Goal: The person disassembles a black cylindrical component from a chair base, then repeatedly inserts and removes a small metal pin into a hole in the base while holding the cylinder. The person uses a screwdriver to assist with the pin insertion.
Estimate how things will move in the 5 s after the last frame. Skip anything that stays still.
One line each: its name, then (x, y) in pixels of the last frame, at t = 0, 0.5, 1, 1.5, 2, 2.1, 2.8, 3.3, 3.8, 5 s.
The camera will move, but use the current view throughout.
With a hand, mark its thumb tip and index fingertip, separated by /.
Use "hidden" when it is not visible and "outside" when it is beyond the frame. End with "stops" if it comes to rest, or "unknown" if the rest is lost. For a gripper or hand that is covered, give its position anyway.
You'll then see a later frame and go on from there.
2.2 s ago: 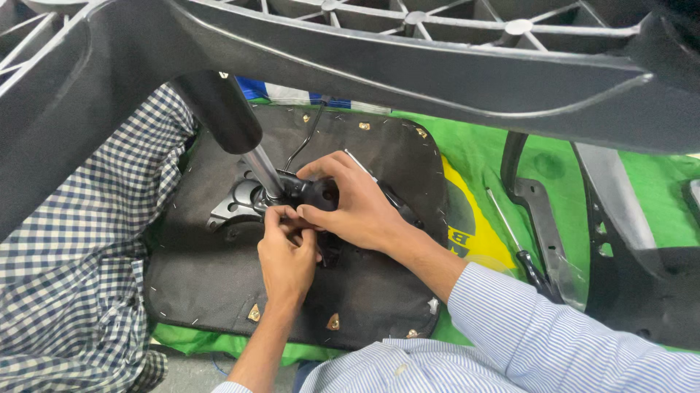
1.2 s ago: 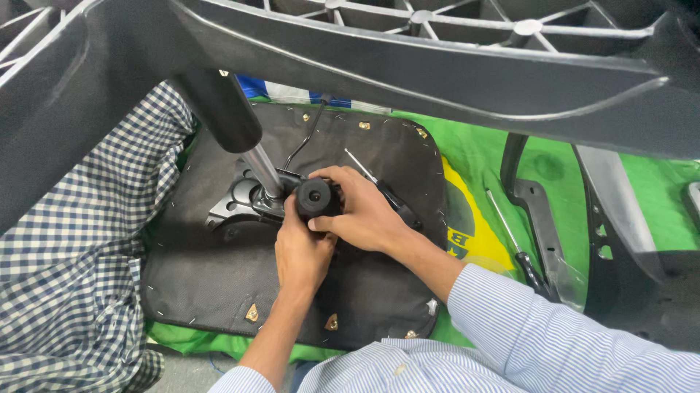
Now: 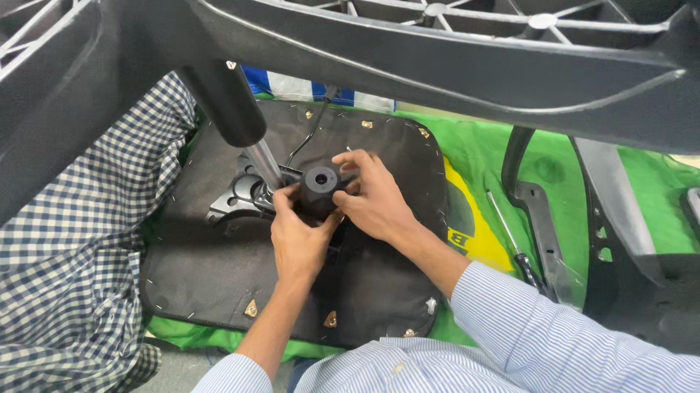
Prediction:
left hand: (343, 209)/(300, 188) (339, 220)/(302, 209) (334, 207)/(300, 195) (341, 221)/(303, 195) (352, 204)/(304, 178) (347, 202)/(304, 185) (344, 206)/(306, 181) (342, 211)/(313, 170) (340, 215)/(305, 186) (337, 211)/(306, 173)
right hand: (340, 198)/(339, 162) (326, 213)/(320, 158) (310, 214)/(332, 164) (337, 216)/(317, 164) (339, 185)/(340, 163) (321, 204)/(340, 173) (331, 209)/(325, 167) (325, 211)/(327, 167) (328, 196)/(341, 164) (324, 204)/(327, 160)

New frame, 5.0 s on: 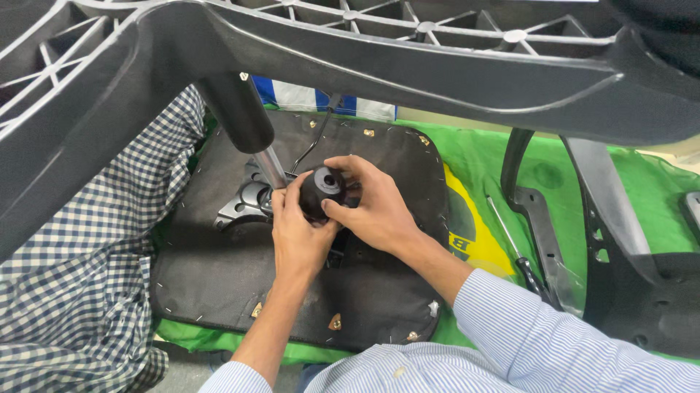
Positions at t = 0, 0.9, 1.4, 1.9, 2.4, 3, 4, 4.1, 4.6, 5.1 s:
black plastic tension knob: (324, 190) (389, 174) (390, 193) (388, 194) (387, 196) (387, 203) (352, 182) (354, 191) (366, 239) (377, 230)
metal coil spring: hidden (335, 216) (327, 207) (330, 210) (332, 209) (328, 178) (295, 246) (292, 249) (322, 238) (358, 219)
round metal washer: hidden (332, 198) (322, 193) (327, 196) (330, 193) (320, 156) (272, 213) (271, 219) (264, 249) (267, 247)
black plastic cylindrical sleeve: hidden hidden (335, 220) (335, 220) (335, 220) (335, 220) (335, 177) (349, 167) (365, 250) (383, 237)
left hand: (338, 214)/(308, 177) (342, 210)/(328, 181) (331, 207)/(321, 176) (339, 207)/(326, 179) (341, 207)/(330, 179) (334, 169)/(319, 142) (271, 213)/(303, 220) (270, 219)/(301, 224) (303, 216)/(319, 202) (276, 245)/(265, 226)
right hand: (326, 206)/(328, 164) (410, 163)/(393, 168) (412, 184)/(395, 188) (408, 185)/(393, 191) (406, 186)/(391, 194) (404, 187)/(389, 194) (322, 196)/(328, 163) (335, 180)/(336, 152) (341, 230)/(342, 223) (360, 216)/(356, 215)

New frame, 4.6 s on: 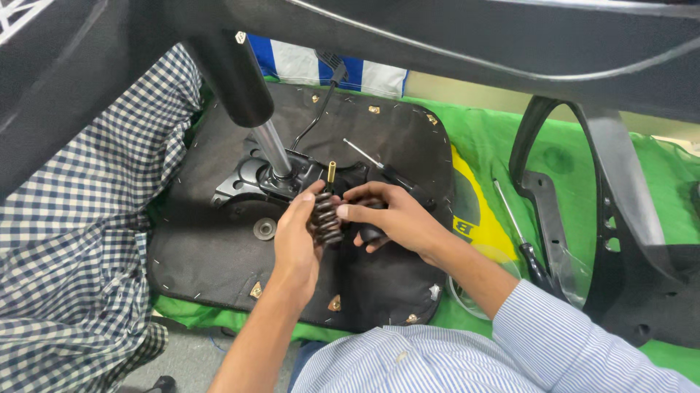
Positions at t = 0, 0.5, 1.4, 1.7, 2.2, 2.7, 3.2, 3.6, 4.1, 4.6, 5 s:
black plastic tension knob: (371, 222) (382, 213) (402, 197) (405, 200) (410, 202) (475, 224) (496, 202) (484, 205) stops
metal coil spring: (326, 219) (365, 200) (476, 208) (492, 271) (477, 278) stops
round metal washer: (265, 228) (268, 226) (356, 206) hidden hidden hidden hidden hidden hidden hidden hidden
black plastic cylindrical sleeve: (372, 234) (391, 220) (506, 228) (517, 273) (497, 266) stops
black-handled screwdriver: (394, 177) (394, 177) (394, 177) (394, 177) (394, 177) (394, 177) (394, 177) (394, 177) (402, 177) (401, 181) (445, 195)
left hand: (306, 195)/(323, 181) (277, 225)/(267, 205) (381, 209)/(363, 203) (416, 231)/(390, 182) (424, 220)/(401, 187) (465, 247)/(439, 218) (473, 275)/(480, 246) (395, 243)/(411, 235) (350, 228)/(275, 199) (344, 240)/(298, 212) (357, 277)/(356, 271)
right hand: (345, 211)/(346, 204) (366, 198)/(362, 197) (473, 211)/(467, 209) (491, 282)/(490, 265) (470, 228)/(472, 220) (483, 220)/(478, 210) (510, 189)/(505, 203) (479, 206)/(506, 191) (437, 187)/(450, 163) (411, 197)/(417, 190) (460, 199)/(459, 202)

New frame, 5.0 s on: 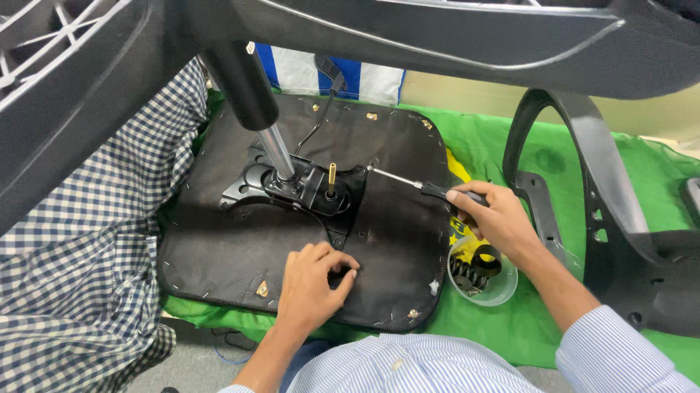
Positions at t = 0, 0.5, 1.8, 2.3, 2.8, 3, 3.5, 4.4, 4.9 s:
black-handled screwdriver: (435, 191) (446, 242) (466, 296) (491, 306) (501, 311) (492, 308) (464, 309) stops
left hand: (354, 275)/(353, 268) (383, 324)/(392, 309) (406, 316)/(401, 309) (424, 319)/(420, 306) (432, 324)/(425, 313) (433, 324)/(424, 312) (424, 319)/(413, 308) (422, 321)/(417, 312) (426, 326)/(422, 312)
right hand: (451, 198)/(451, 201) (455, 252)/(450, 234) (477, 301)/(477, 280) (492, 308)/(485, 285) (500, 313)/(485, 295) (490, 312)/(476, 295) (453, 300)/(459, 271) (447, 319)/(453, 299) (484, 310)/(451, 302)

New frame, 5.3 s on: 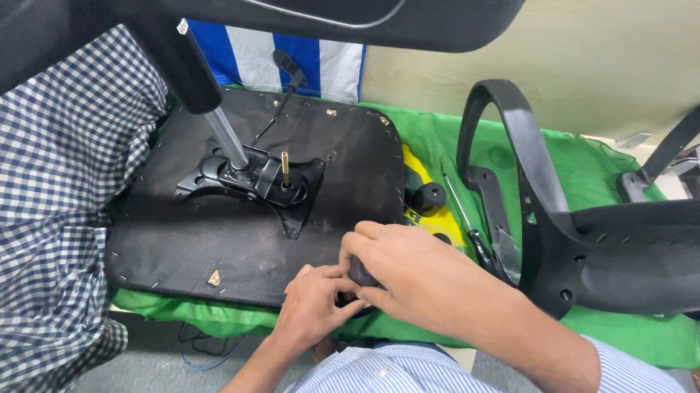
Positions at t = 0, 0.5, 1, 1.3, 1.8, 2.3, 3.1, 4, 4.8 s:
black-handled screwdriver: (362, 273) (380, 273) (381, 284) (360, 286) (378, 266) (387, 270) (418, 275) (408, 263) (400, 272)
left hand: (366, 306)/(357, 297) (367, 306)/(362, 297) (365, 308)/(361, 299) (364, 308)/(356, 297) (362, 301)/(366, 278) (394, 249)/(408, 253) (429, 286)/(445, 280) (408, 282)/(427, 266) (367, 321)/(372, 304)
right hand: (362, 295)/(355, 268) (386, 279)/(370, 252) (393, 303)/(368, 282) (367, 308)/(361, 281) (379, 294)/(369, 258) (372, 303)/(366, 259) (379, 307)/(377, 277) (414, 203)/(400, 229) (393, 287)/(399, 270)

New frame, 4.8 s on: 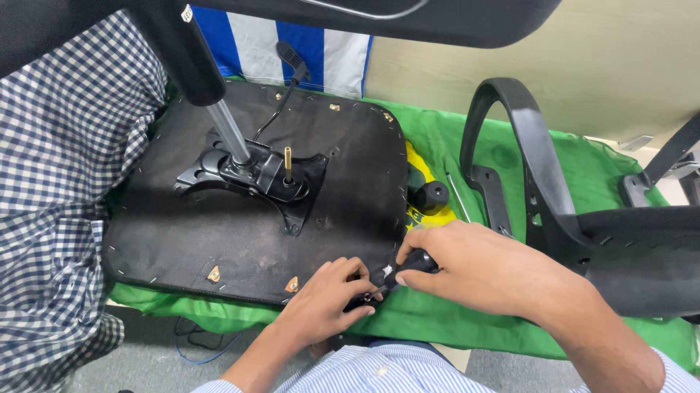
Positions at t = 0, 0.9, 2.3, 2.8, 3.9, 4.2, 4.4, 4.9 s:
black-handled screwdriver: (407, 267) (398, 266) (398, 263) (397, 264) (399, 268) (397, 263) (400, 258) (392, 261)
left hand: (369, 316)/(374, 298) (367, 296)/(370, 284) (370, 295)/(367, 284) (365, 298)/(367, 281) stops
right hand: (400, 282)/(405, 266) (403, 283)/(403, 252) (409, 283)/(396, 262) (400, 263)/(410, 241) (404, 290)/(392, 273) (426, 272)/(390, 272) (399, 263)/(411, 226) (401, 280)/(391, 254)

